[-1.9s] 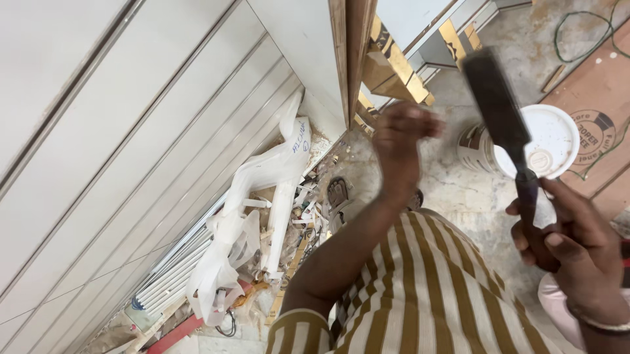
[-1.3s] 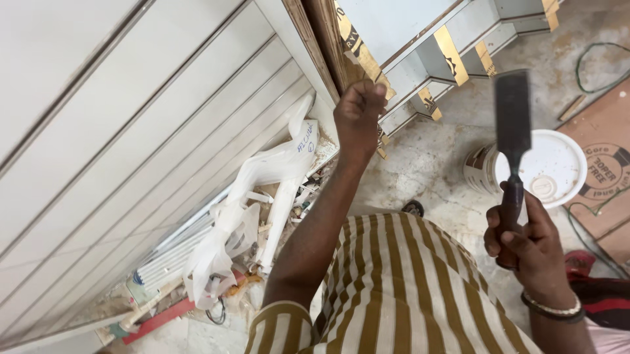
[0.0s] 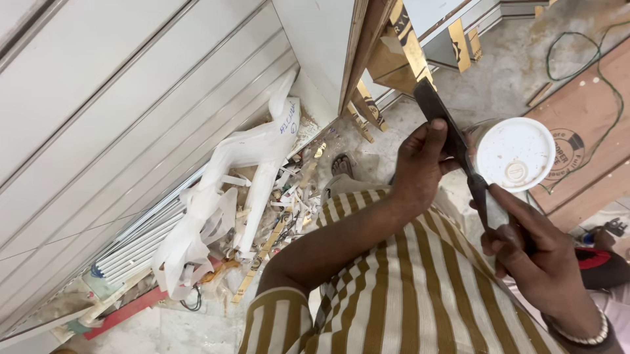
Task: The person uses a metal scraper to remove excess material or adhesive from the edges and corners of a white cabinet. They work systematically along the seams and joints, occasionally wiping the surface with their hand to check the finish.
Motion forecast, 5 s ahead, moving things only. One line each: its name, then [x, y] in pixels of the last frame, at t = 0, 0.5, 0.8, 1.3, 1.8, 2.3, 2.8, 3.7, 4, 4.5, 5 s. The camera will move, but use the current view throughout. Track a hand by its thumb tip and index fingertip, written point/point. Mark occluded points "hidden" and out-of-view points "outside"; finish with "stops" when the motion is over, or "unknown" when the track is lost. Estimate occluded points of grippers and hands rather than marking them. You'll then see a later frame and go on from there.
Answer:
wide metal chisel with dark handle: [465, 162] [476, 154] [478, 155] [480, 155] [481, 154] [477, 150] [474, 150] [474, 143] [532, 185] [517, 172] [512, 165]
left hand: [438, 126]/[457, 137] [442, 114]/[464, 130] [437, 114]/[460, 130] [440, 115]/[464, 133] [440, 116]/[465, 135] [437, 110]/[462, 128] [433, 108]/[457, 125] [427, 107]/[455, 121] [406, 119]/[396, 103] [404, 89]/[403, 92] [461, 127]/[399, 75]
right hand: [499, 239]/[498, 191] [519, 244]/[513, 189] [520, 242]/[511, 185] [524, 241]/[516, 181] [540, 245]/[527, 186] [532, 236]/[519, 180] [529, 230]/[519, 177] [528, 234]/[519, 177] [561, 279]/[563, 220] [544, 253]/[548, 197] [534, 243]/[540, 188]

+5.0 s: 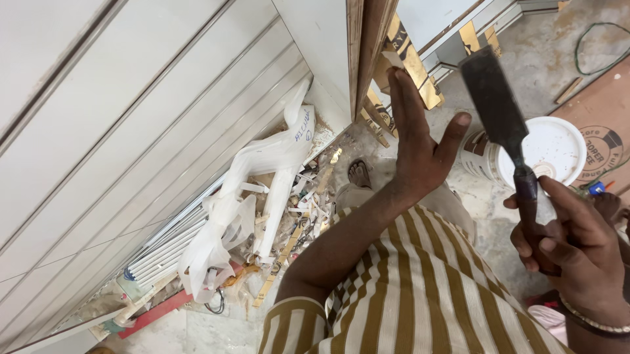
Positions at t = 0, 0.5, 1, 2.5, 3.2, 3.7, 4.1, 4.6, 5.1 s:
wide metal chisel with dark handle: [517, 157] [471, 157] [484, 153] [477, 134] [484, 137] [486, 135] [480, 130] [553, 156] [523, 157]
left hand: [464, 122]/[402, 75] [446, 128]/[469, 123] [449, 118]/[471, 129] [442, 101]/[465, 116] [448, 106]/[470, 119] [449, 102]/[472, 117] [441, 95]/[466, 111] [413, 75]/[408, 70] [406, 69]/[410, 67]
right hand: [543, 233]/[546, 178] [520, 241]/[513, 190] [528, 228]/[514, 177] [526, 219]/[515, 162] [540, 221]/[527, 164] [543, 220]/[529, 161] [539, 218]/[525, 161] [580, 250]/[587, 203] [560, 237]/[564, 179]

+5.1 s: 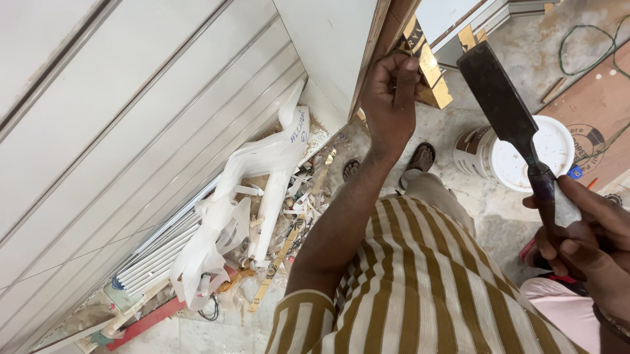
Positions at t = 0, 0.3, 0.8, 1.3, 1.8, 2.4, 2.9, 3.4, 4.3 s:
wide metal chisel with dark handle: [530, 154] [537, 157] [550, 146] [533, 151] [421, 148] [410, 140] [418, 137] [420, 130] [413, 118]
left hand: [410, 63]/[414, 61] [404, 61]/[408, 62] [388, 132]/[386, 128] [394, 40]/[323, 20] [396, 129]/[429, 129] [388, 114]/[413, 126] [391, 106]/[418, 122] [393, 98]/[420, 115] [388, 90]/[412, 105]
right hand: [567, 235]/[571, 176] [571, 244]/[577, 184] [589, 233]/[590, 172] [564, 228]/[563, 173] [460, 219]/[453, 173] [447, 213]/[438, 167] [452, 208]/[445, 161] [455, 207]/[448, 154] [457, 207]/[448, 153]

